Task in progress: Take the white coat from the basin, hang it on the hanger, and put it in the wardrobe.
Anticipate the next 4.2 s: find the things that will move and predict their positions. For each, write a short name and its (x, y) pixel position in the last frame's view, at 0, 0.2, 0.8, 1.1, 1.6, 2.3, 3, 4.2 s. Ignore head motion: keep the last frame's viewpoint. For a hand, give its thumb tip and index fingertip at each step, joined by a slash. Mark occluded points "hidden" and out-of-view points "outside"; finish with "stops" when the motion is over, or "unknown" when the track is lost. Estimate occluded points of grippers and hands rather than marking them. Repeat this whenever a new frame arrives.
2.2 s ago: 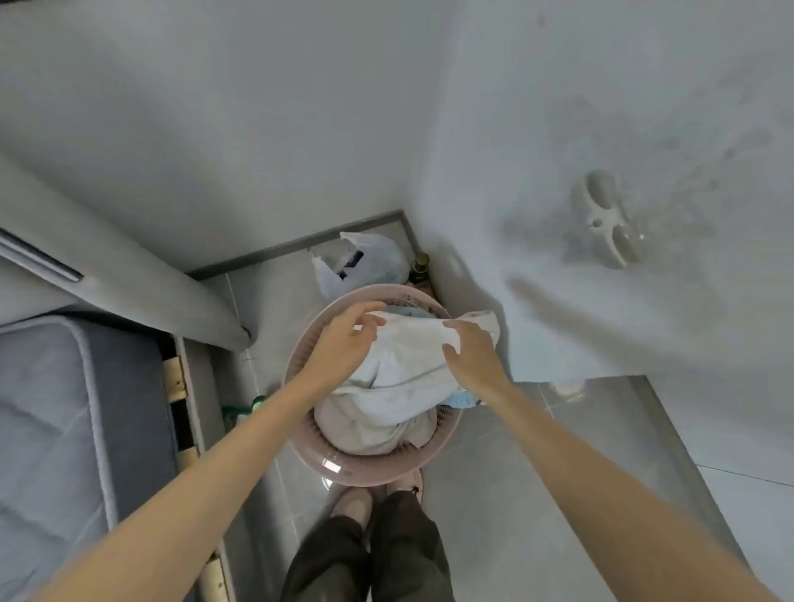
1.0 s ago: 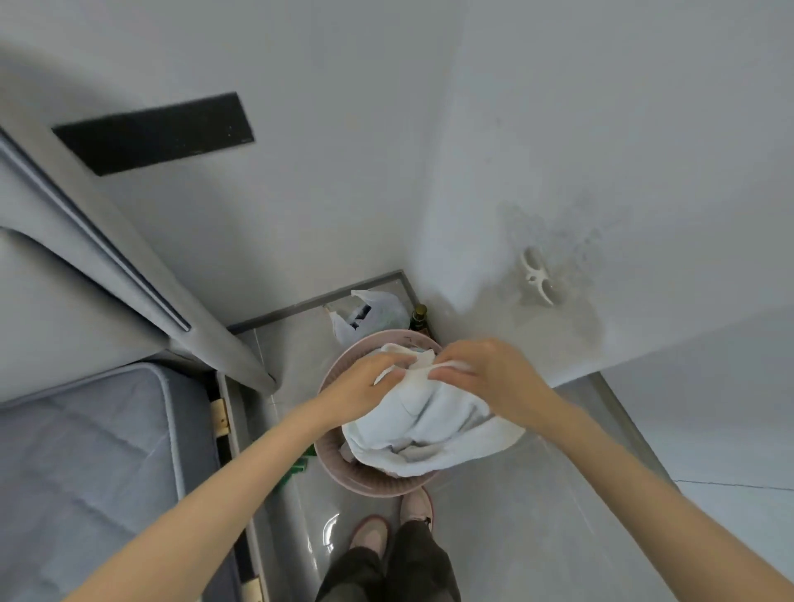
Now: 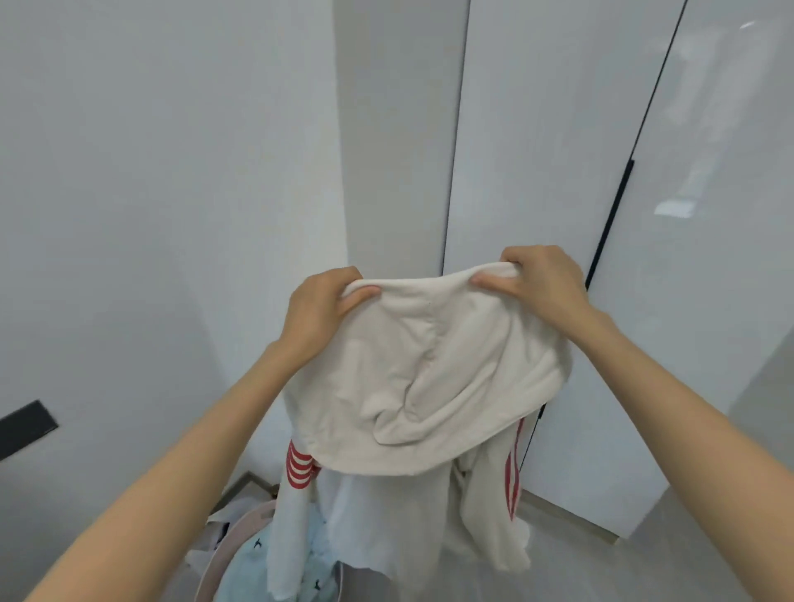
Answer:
white hooded coat with red stripes: (416, 441) (493, 464) (555, 495) (518, 448) (484, 361) (528, 321) (524, 335) (647, 456)
white wardrobe door with black handle: (682, 261) (682, 261) (682, 261) (682, 261) (682, 261) (667, 188) (689, 206) outside
left hand: (374, 283)/(357, 304) (447, 294)/(421, 313) (526, 320)/(506, 342) (529, 300)/(516, 311) (528, 268)/(526, 265) (542, 243)/(538, 217) (551, 256)/(551, 233) (708, 352)/(727, 344)
right hand: (472, 273)/(511, 285) (546, 306)/(601, 313) (613, 361)/(651, 384) (576, 359)/(594, 372) (598, 269)/(597, 266) (598, 238)/(603, 242) (601, 247)/(618, 260) outside

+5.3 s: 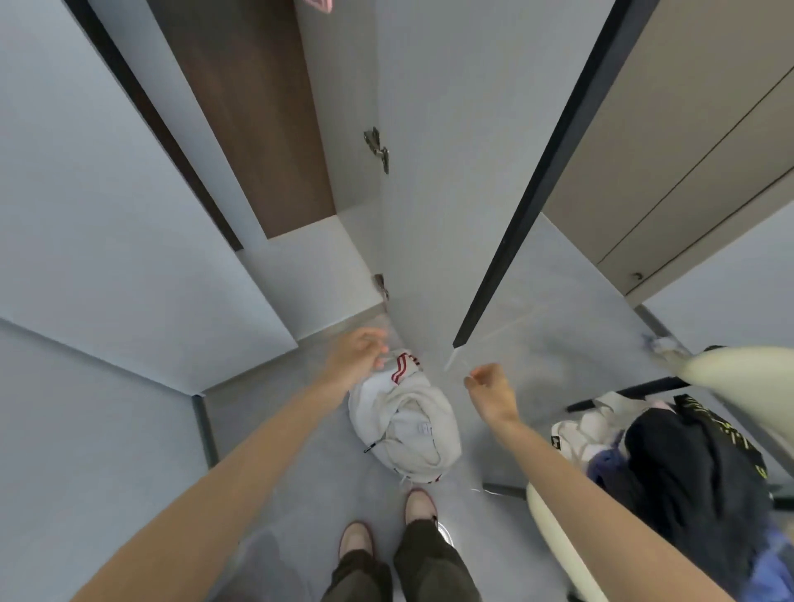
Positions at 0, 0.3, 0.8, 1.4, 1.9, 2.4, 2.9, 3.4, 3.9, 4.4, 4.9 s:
white hooded coat with red stripes: (406, 420) (406, 420) (404, 419) (399, 409) (372, 399) (289, 535) (194, 476) (114, 538) (57, 555) outside (147, 241)
left hand: (379, 342)/(386, 335) (384, 398)/(389, 391) (389, 418)/(389, 408) (387, 409)/(388, 394) (352, 333)/(346, 290) (188, 268)/(187, 302) (112, 258)/(126, 258) outside outside outside outside
right hand: (470, 378)/(473, 373) (451, 434)/(455, 429) (437, 452)/(449, 443) (431, 410)/(426, 405) (405, 267)/(392, 280) (449, 138)/(439, 176) (333, 224)/(351, 232) (227, 126)/(246, 121) (280, 141)/(294, 155) (220, 21)/(239, 43) (288, 103)/(286, 107)

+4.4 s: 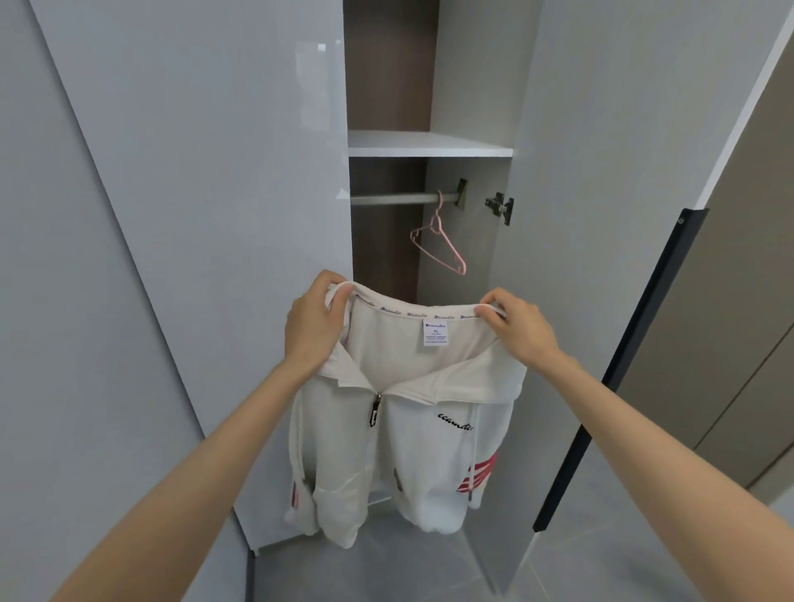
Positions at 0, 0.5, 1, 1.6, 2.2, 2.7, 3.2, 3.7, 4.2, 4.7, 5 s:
white hooded coat with red stripes: (399, 422) (411, 393) (408, 302) (412, 285) (420, 317) (418, 392) (423, 492) outside outside outside outside
pink plastic hanger: (438, 241) (438, 241) (439, 233) (444, 227) (460, 241) (490, 284) (572, 401) (595, 493) (576, 492) (563, 483) (492, 408)
left hand: (346, 283)/(345, 289) (397, 268)/(397, 276) (398, 228)/(400, 233) (406, 222)/(406, 228) (412, 235)/(413, 241) (415, 273)/(414, 280) (422, 336)/(420, 345) (459, 409)/(462, 420) (544, 445)/(537, 428) (547, 456)/(467, 406) (462, 388)/(419, 403)
right hand: (479, 305)/(481, 310) (456, 322)/(456, 324) (446, 238)/(452, 225) (450, 224)/(447, 224) (457, 229)/(458, 231) (495, 254)/(488, 270) (547, 334)/(541, 346) (592, 442)/(570, 455) (588, 443)/(564, 461) (583, 410)/(563, 414) (529, 487)/(542, 484)

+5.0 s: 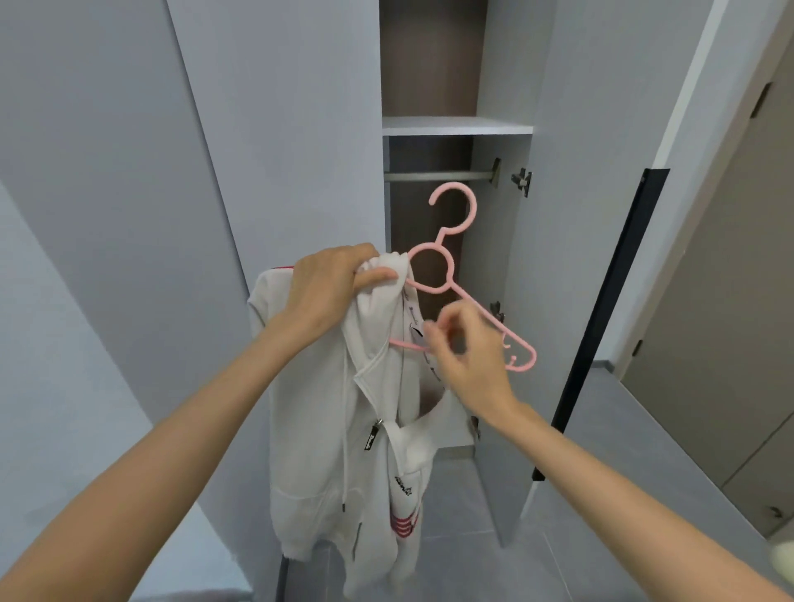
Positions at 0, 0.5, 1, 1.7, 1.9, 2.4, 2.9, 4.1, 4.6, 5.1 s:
white hooded coat with red stripes: (354, 422) (292, 437) (308, 434) (371, 415) (377, 420) (394, 432) (414, 411) (412, 420) stops
pink plastic hanger: (426, 292) (345, 278) (315, 311) (358, 304) (379, 315) (414, 319) (428, 303) (445, 300) (416, 304) (432, 297)
left hand: (395, 266)/(370, 275) (299, 257)/(278, 275) (283, 310)/(254, 313) (336, 312)/(314, 317) (361, 309)/(329, 312) (396, 307)/(349, 328) (386, 294)/(362, 310) (308, 304)/(310, 312) (400, 287)/(392, 298) (416, 277)/(414, 294)
right hand: (423, 322)/(438, 327) (403, 450)/(369, 404) (479, 379)/(447, 357) (452, 295)/(425, 293) (491, 306)/(473, 309) (468, 303)/(453, 314) (446, 294)/(452, 311) (470, 293)/(476, 322) (439, 293)/(445, 316) (487, 316)/(491, 318)

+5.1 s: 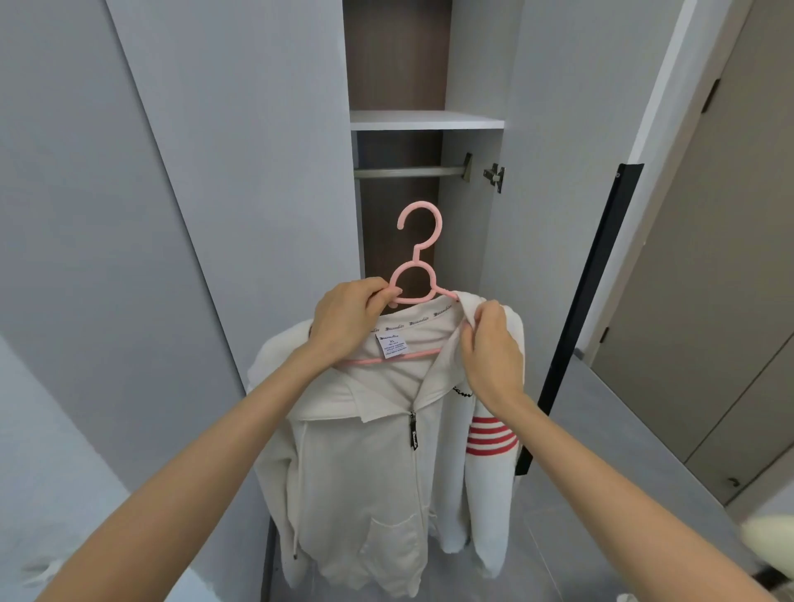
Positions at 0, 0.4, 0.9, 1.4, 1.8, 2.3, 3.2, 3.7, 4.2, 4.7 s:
white hooded coat with red stripes: (397, 441) (380, 442) (394, 421) (401, 441) (414, 444) (411, 434) (399, 457) (373, 453) (391, 445) (369, 453)
pink plastic hanger: (412, 304) (391, 309) (411, 296) (419, 315) (416, 313) (427, 344) (405, 318) (401, 334) (392, 333) (370, 323)
left hand: (394, 284)/(393, 302) (372, 293)/(369, 314) (395, 277)/(399, 286) (385, 285)/(380, 286) (336, 296)/(311, 294) (356, 287)/(357, 287) (381, 306)/(374, 320) (380, 329)/(364, 351) (370, 326)/(354, 350) (342, 303)/(331, 328)
right hand: (469, 321)/(473, 322) (468, 297)/(472, 297) (488, 328)/(485, 315) (436, 298)/(442, 326) (439, 294)/(442, 321) (443, 334)/(444, 347) (449, 342)/(473, 326) (469, 329)/(479, 338) (483, 361)/(484, 323) (479, 363)/(485, 357)

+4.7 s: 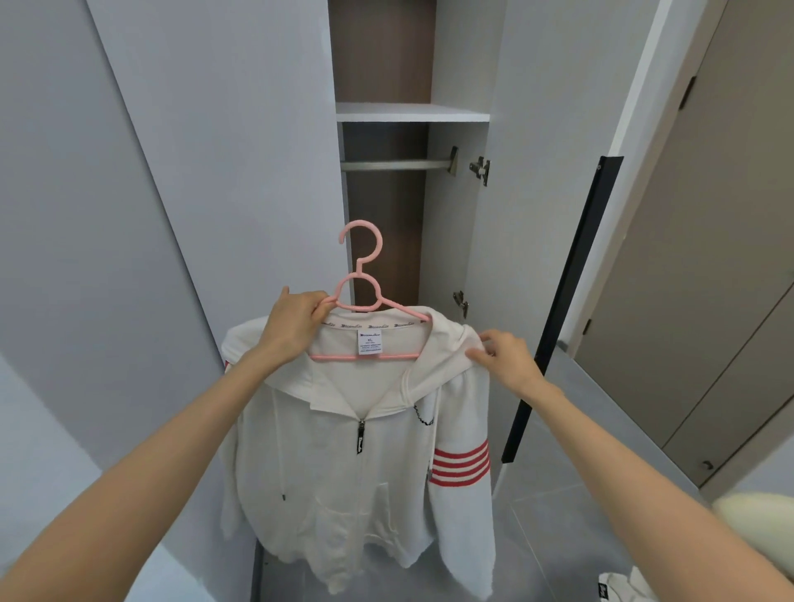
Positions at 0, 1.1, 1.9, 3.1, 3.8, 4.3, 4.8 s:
white hooded coat with red stripes: (360, 441) (349, 419) (377, 438) (401, 424) (442, 420) (482, 391) (457, 326)
pink plastic hanger: (360, 313) (317, 285) (385, 313) (410, 300) (448, 284) (470, 266) (443, 236)
left hand: (332, 293)/(321, 318) (283, 277)/(294, 291) (360, 300)/(357, 302) (279, 320)/(290, 322) (379, 284)/(369, 265) (418, 281)/(417, 269) (404, 234)/(404, 226)
right hand: (467, 352)/(472, 346) (486, 324)/(483, 320) (397, 296)/(406, 316) (430, 276)/(438, 302) (462, 264)/(469, 290) (481, 253)/(485, 265) (455, 228)/(446, 227)

